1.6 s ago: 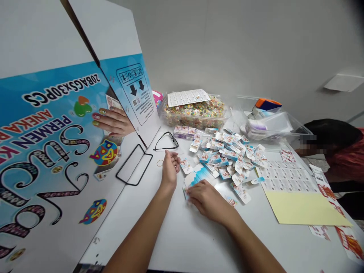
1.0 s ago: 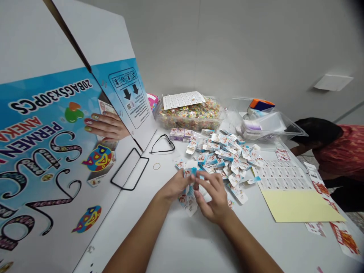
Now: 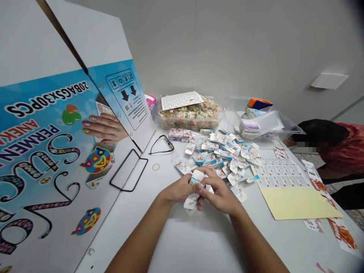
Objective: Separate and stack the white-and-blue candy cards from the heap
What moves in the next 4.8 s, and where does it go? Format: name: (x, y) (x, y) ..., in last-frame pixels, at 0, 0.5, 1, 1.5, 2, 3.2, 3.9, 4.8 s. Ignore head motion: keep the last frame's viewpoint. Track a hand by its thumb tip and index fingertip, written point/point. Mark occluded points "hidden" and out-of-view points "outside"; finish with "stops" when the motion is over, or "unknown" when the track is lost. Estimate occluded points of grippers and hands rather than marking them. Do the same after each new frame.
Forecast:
white-and-blue candy card box: (196, 188) (191, 179) (196, 178) (199, 172) (202, 173) (199, 174) (199, 176) (198, 178)
left hand: (202, 185)/(203, 193) (192, 165)/(197, 169) (196, 167)/(203, 170) (207, 174)/(206, 165) (206, 174)/(207, 164) (205, 174)/(203, 165) (204, 183)/(200, 163) (204, 184)/(201, 162)
right hand: (197, 188)/(197, 193) (196, 181)/(196, 166) (200, 176)/(200, 171) (210, 170)/(206, 162) (214, 169)/(210, 163) (209, 169)/(204, 170) (204, 174)/(201, 168) (201, 179)/(194, 171)

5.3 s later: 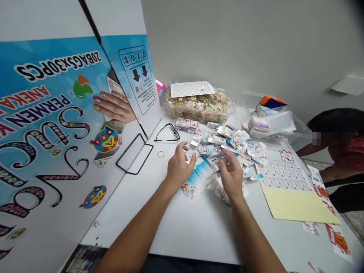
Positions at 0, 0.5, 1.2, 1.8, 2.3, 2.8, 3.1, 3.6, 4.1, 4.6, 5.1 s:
white-and-blue candy card box: hidden (189, 181) (196, 169) (202, 168) (198, 177) (201, 173) (205, 171) (202, 171) hidden hidden hidden
white-and-blue candy card box: hidden hidden hidden hidden hidden hidden hidden hidden hidden (191, 177) (196, 167)
left hand: (195, 155)/(188, 143) (187, 149)/(177, 140) (200, 154)/(203, 155) (200, 154)/(205, 164) (202, 164)/(207, 169) (204, 155)/(211, 168) (208, 159)/(211, 168) (197, 152)/(209, 162) (165, 144)/(178, 151) (158, 145)/(173, 150) (181, 144)/(185, 160)
right hand: (220, 161)/(222, 152) (188, 196)/(186, 195) (200, 179)/(199, 175) (203, 172)/(210, 159) (203, 172)/(203, 171) (211, 165)/(210, 165) (211, 164)/(210, 165) (205, 171)/(204, 161) (197, 181)/(196, 170) (195, 197)/(183, 185) (212, 175)/(205, 168)

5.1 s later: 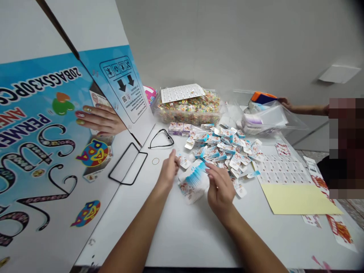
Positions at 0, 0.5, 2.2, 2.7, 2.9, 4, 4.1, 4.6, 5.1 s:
white-and-blue candy card box: (191, 171) (190, 173) (195, 180) (196, 179) (192, 181) hidden hidden hidden hidden
white-and-blue candy card box: hidden hidden hidden hidden hidden (187, 189) (186, 190) (188, 168) (195, 176)
left hand: (174, 149)/(179, 165) (195, 176)/(201, 181) unknown
right hand: (206, 178)/(198, 173) (189, 190)/(189, 166) (198, 174)/(198, 170) (199, 170)/(197, 173) (194, 179)/(192, 174) (190, 203)/(180, 197) (188, 201)/(184, 203) (194, 190)/(185, 184) (196, 184)/(194, 172)

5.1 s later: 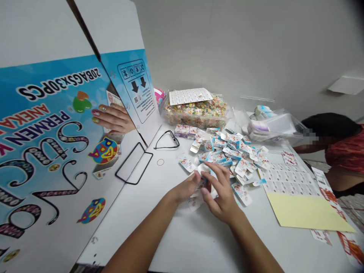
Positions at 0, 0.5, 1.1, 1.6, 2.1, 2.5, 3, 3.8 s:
white-and-blue candy card box: (202, 180) (200, 177) (196, 182) (199, 185) (196, 184) (194, 183) hidden hidden
white-and-blue candy card box: hidden hidden hidden hidden hidden hidden (193, 193) (201, 170)
left hand: (196, 172)/(212, 190) (200, 175)/(202, 184) (196, 172)/(200, 184) (193, 159)/(211, 175) (193, 159)/(206, 177) (191, 157)/(209, 169) (168, 151)/(179, 156) (195, 156)/(200, 167)
right hand: (203, 188)/(201, 175) (208, 183)/(205, 179) (202, 190)/(200, 176) (205, 180)/(201, 176) (203, 181)/(199, 178) (200, 182)/(197, 174) (202, 186)/(200, 174) (206, 184)/(201, 181)

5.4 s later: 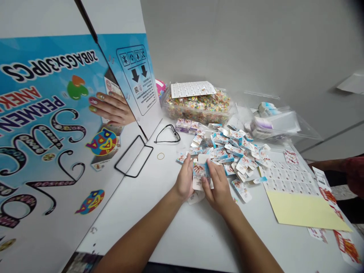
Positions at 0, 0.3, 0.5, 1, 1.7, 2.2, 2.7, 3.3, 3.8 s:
white-and-blue candy card box: hidden hidden hidden hidden hidden hidden hidden (193, 187) (198, 203)
left hand: (190, 152)/(204, 155) (190, 153)/(201, 155) (198, 156)/(208, 160) (206, 169)/(205, 164) (196, 155)/(207, 164) (194, 153)/(205, 164) (181, 150)/(191, 154) (168, 145)/(173, 148) (175, 145)/(179, 151)
right hand: (204, 179)/(207, 160) (198, 184)/(204, 160) (206, 179)/(205, 167) (206, 177)/(203, 173) (207, 172)/(205, 172) (201, 180)/(196, 176) (235, 159)/(234, 155) (192, 199)/(190, 193) (199, 201)/(191, 184)

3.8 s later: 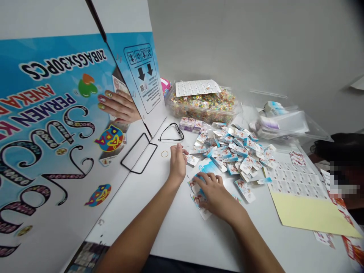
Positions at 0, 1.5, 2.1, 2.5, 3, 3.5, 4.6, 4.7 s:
white-and-blue candy card box: (201, 201) (207, 174) (209, 167) (201, 176) (201, 178) (202, 179) (207, 172) (205, 172)
left hand: (179, 143)/(183, 149) (209, 159)/(219, 170) (212, 162)/(214, 171) (203, 162)/(206, 165) (198, 151)/(211, 165) (198, 152)/(215, 167) stops
right hand: (202, 199)/(193, 182) (208, 175)/(207, 159) (213, 174)/(215, 164) (204, 177)/(204, 168) (207, 172)/(205, 169) (210, 170)/(211, 174) (206, 178)/(204, 174) (205, 179)/(203, 174)

